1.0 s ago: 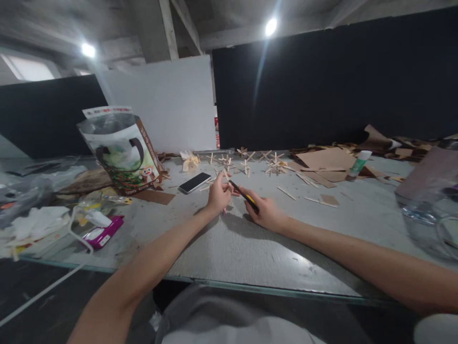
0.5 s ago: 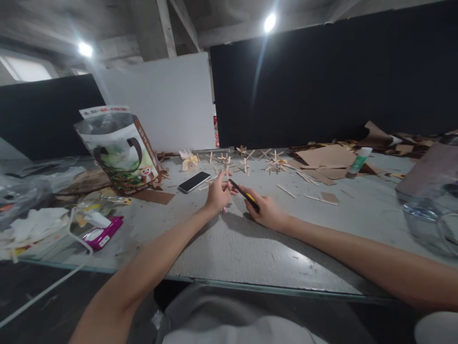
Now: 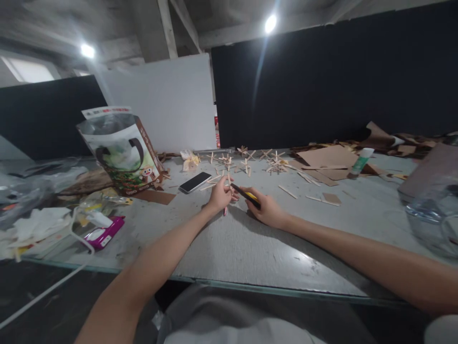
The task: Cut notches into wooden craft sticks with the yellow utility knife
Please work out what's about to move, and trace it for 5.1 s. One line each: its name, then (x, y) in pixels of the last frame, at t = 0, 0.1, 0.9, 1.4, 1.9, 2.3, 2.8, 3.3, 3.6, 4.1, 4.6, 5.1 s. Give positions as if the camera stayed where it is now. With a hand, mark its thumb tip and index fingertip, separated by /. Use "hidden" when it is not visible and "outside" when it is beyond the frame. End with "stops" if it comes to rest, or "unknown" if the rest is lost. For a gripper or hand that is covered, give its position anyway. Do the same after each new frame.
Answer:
wooden craft stick: (229, 182) (229, 182) (214, 180) hidden hidden hidden hidden hidden hidden hidden hidden hidden
left hand: (235, 191)/(234, 182) (235, 191)/(235, 182) (220, 180)/(216, 177) (237, 186)/(230, 182) (236, 184)/(228, 182) (236, 184)/(229, 182) (234, 185)/(228, 182) (233, 190)/(231, 185) (236, 187)/(229, 184) (232, 190)/(227, 184) (233, 190)/(227, 185) (233, 185)/(229, 184)
right hand: (247, 202)/(239, 191) (247, 202)/(240, 190) (246, 203)/(239, 191) (249, 199)/(243, 188) (250, 197)/(245, 187) (250, 197)/(245, 187) (250, 200)/(244, 188) (249, 202)/(242, 190) (248, 201)/(239, 189) (247, 197)/(241, 190) (248, 195)/(241, 190) (250, 193)/(243, 187)

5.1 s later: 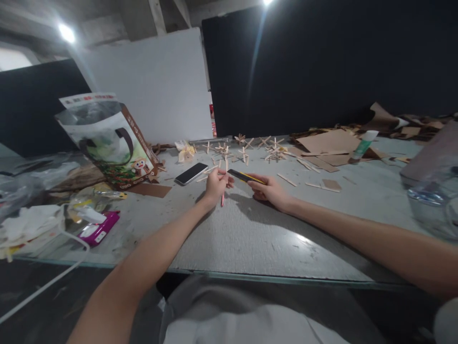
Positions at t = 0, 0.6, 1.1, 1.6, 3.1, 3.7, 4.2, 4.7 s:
left hand: (230, 175)/(225, 174) (228, 166)/(227, 174) (227, 165)/(226, 175) (227, 162)/(225, 175) (224, 167)/(224, 177) (228, 175)/(224, 177) (228, 179)/(223, 176) (226, 181)/(221, 175)

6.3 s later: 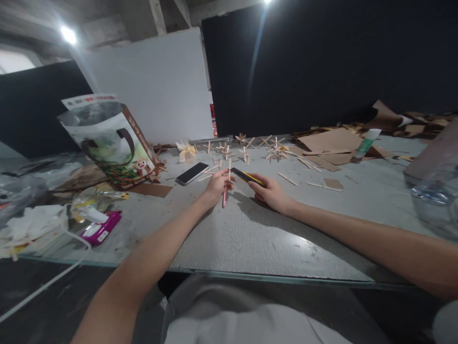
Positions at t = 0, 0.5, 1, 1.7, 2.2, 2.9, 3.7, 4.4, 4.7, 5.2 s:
wooden craft stick: (230, 170) (229, 171) (229, 171) (214, 162) hidden hidden hidden hidden hidden hidden
left hand: (232, 177)/(233, 172) (229, 177)/(234, 166) (230, 180)/(237, 168) (215, 174)/(217, 169) (227, 173)/(226, 174) (226, 174)/(226, 176) (222, 176)/(226, 179) (225, 176)/(226, 173) (225, 175)/(228, 173) (228, 175)/(226, 181)

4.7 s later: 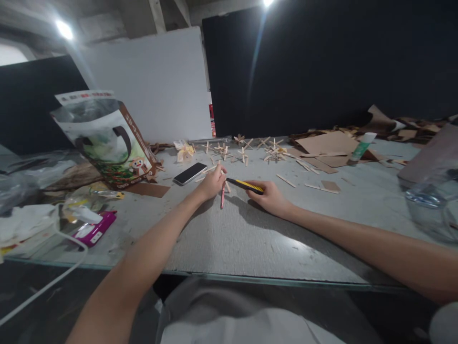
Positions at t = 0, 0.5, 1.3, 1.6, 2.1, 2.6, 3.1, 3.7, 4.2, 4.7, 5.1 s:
left hand: (223, 175)/(226, 174) (227, 176)/(225, 182) (227, 176)/(227, 182) (226, 180)/(230, 180) (225, 184)/(231, 179) stops

